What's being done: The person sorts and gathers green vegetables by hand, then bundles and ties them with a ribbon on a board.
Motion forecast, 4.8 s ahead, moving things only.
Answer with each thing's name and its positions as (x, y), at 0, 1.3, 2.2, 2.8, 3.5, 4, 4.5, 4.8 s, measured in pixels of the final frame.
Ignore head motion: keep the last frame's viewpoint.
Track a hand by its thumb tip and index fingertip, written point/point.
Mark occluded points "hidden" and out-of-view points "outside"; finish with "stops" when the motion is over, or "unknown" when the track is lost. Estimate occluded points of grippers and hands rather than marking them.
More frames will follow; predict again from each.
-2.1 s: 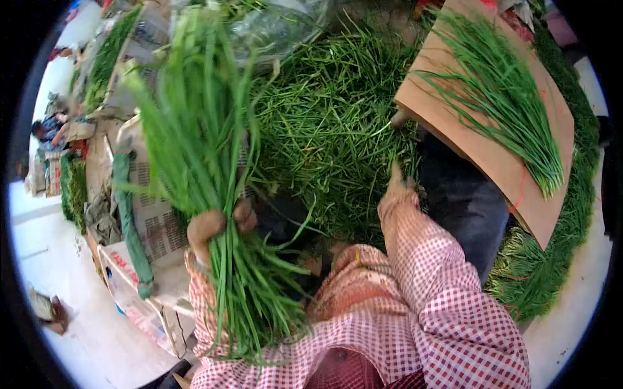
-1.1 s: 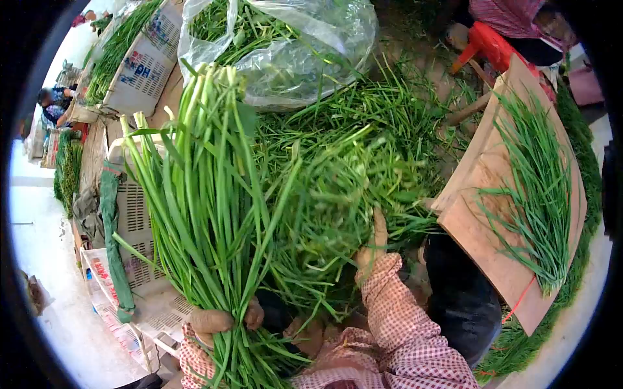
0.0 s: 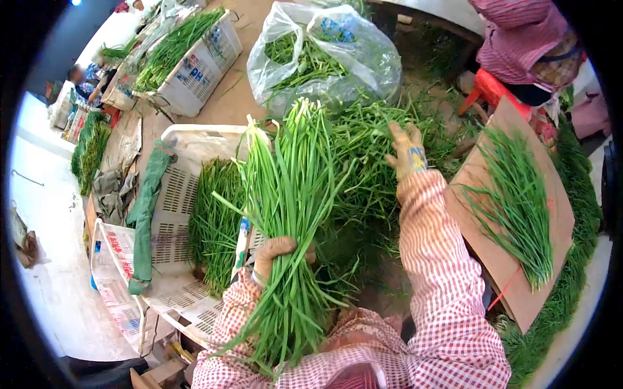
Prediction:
bunch of green chives: (290, 224) (320, 312) (331, 325) (342, 316) (346, 324) (347, 327) (333, 334) (331, 329)
pile of loose green leaf scraps: (375, 160) (354, 170) stops
left hand: (288, 243)/(307, 228) (312, 361)/(318, 342) (318, 322)/(333, 321) (315, 327)/(331, 324) (314, 348)/(325, 331) (314, 355)/(327, 335) (301, 347)/(326, 335) (304, 374)/(319, 343)
right hand: (389, 126)/(402, 126) (345, 280)/(328, 262) (330, 292)/(326, 277) (360, 214)/(360, 207) (308, 285)/(316, 271) (362, 184)/(354, 176) (334, 298)/(319, 283) (344, 238)/(342, 227)

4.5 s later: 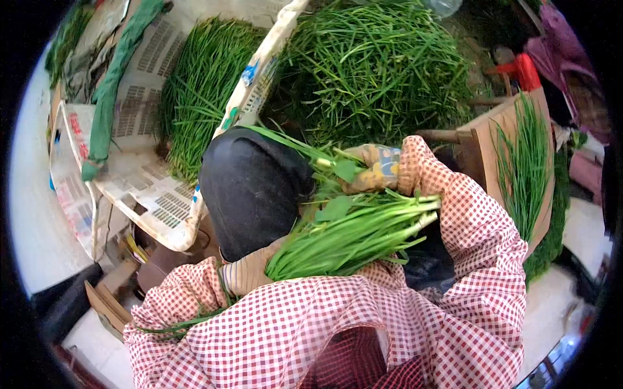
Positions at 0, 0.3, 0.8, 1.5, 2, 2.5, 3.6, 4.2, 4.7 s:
bunch of green chives: (341, 238) (343, 231) (326, 226) (322, 221) (320, 220) (319, 220) (320, 226) (298, 217) (310, 214)
left hand: (301, 252)/(327, 238) (304, 292)/(321, 248) (294, 300)/(306, 259) (300, 295)/(303, 259) unknown
right hand: (349, 190)/(329, 168) (384, 119)/(377, 107) (393, 154)/(368, 129) (394, 136)/(380, 120) (364, 163)/(362, 130) (379, 149)/(380, 142) (391, 157)/(382, 133) (364, 195)/(382, 156) (411, 137)/(404, 127)

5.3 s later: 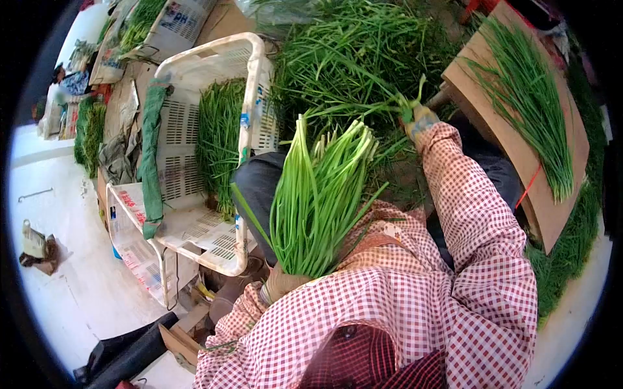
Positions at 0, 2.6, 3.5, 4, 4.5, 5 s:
bunch of green chives: (316, 206) (348, 191) (344, 206) (360, 204) (378, 218) (368, 224)
left hand: (314, 282)/(319, 256) (338, 240)/(322, 196) (343, 248)/(332, 214) (351, 254)/(331, 216) (360, 261)/(351, 222) (354, 256)/(337, 213)
right hand: (394, 134)/(404, 112) (365, 130)/(372, 119) (354, 198)/(368, 170) (397, 74)/(398, 72) (372, 201)/(358, 171) (342, 181)/(335, 169)

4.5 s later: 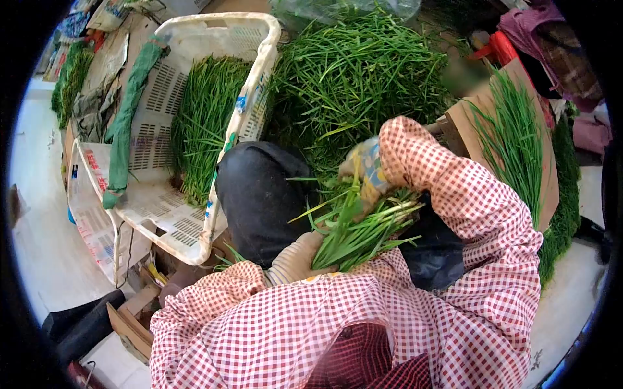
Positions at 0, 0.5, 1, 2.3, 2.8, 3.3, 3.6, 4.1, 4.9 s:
bunch of green chives: (358, 231) (347, 236) (327, 215) (333, 213) (333, 213) (336, 219) (327, 209) (322, 216) (327, 206)
left hand: (335, 270)/(331, 231) (330, 265)/(317, 220) (304, 252)/(302, 223) (317, 247)/(298, 220) (317, 249)/(301, 223) (320, 248)/(306, 222) (312, 244)/(299, 222) (304, 236)/(306, 216) (306, 235)/(297, 221)
right hand: (360, 216)/(347, 183) (334, 190)/(327, 176) (401, 100)/(403, 89) (399, 116)/(393, 100) (381, 112)/(370, 103) (337, 163)/(334, 160) (378, 120)/(381, 109) (337, 220)/(332, 200) (341, 158)/(328, 163)

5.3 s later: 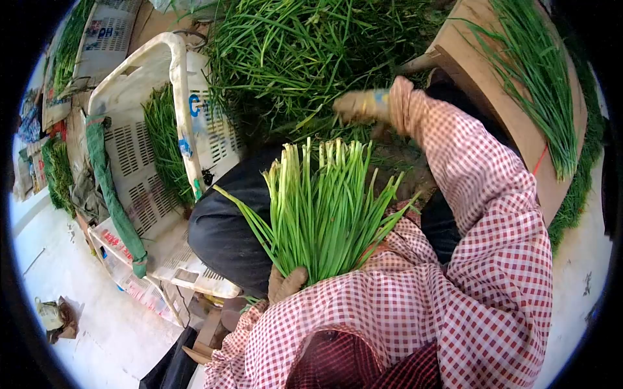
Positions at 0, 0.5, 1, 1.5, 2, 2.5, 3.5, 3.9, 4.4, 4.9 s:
bunch of green chives: (321, 214) (321, 218) hidden hidden hidden (313, 237) (406, 293) (407, 293) (404, 286) (363, 289)
left hand: (302, 268)/(290, 244) (324, 279)/(295, 243) unknown
right hand: (337, 118)/(334, 103) (313, 117)/(318, 112) (352, 119)/(357, 118) (352, 101)/(348, 69) (379, 84)/(384, 75) (357, 164)/(328, 159) (519, 244)/(463, 189) (476, 252)/(429, 197) (446, 269)/(401, 177) (414, 259)/(373, 169)

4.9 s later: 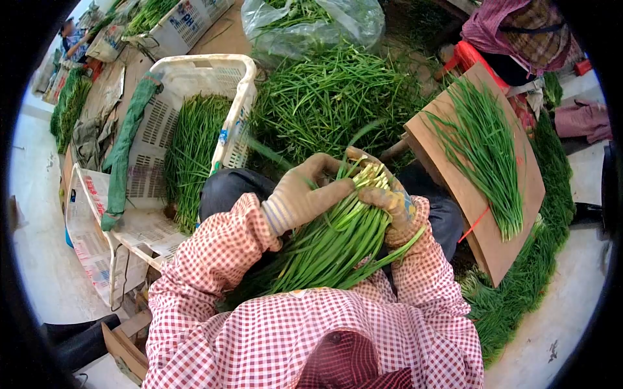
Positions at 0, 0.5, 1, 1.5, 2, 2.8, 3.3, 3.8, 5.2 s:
bunch of green chives: (331, 243) (342, 232) (346, 250) (343, 254) (322, 245) (332, 243) (347, 234) (335, 225) (292, 220)
left hand: (344, 188)/(336, 174) (331, 168)/(330, 166) (345, 177)/(340, 172) (288, 140)/(282, 125) (274, 155)/(266, 148) (365, 167)/(360, 160) (372, 258)/(390, 191) (352, 240)/(332, 181) (228, 231)/(337, 205)
right hand: (370, 191)/(354, 153) (364, 186)/(355, 151) (365, 192)/(363, 171) (394, 204)/(394, 189) (367, 185)/(367, 176) (374, 178)/(376, 173) (369, 174)/(369, 171) (420, 201)/(373, 155) (287, 313)/(265, 300)

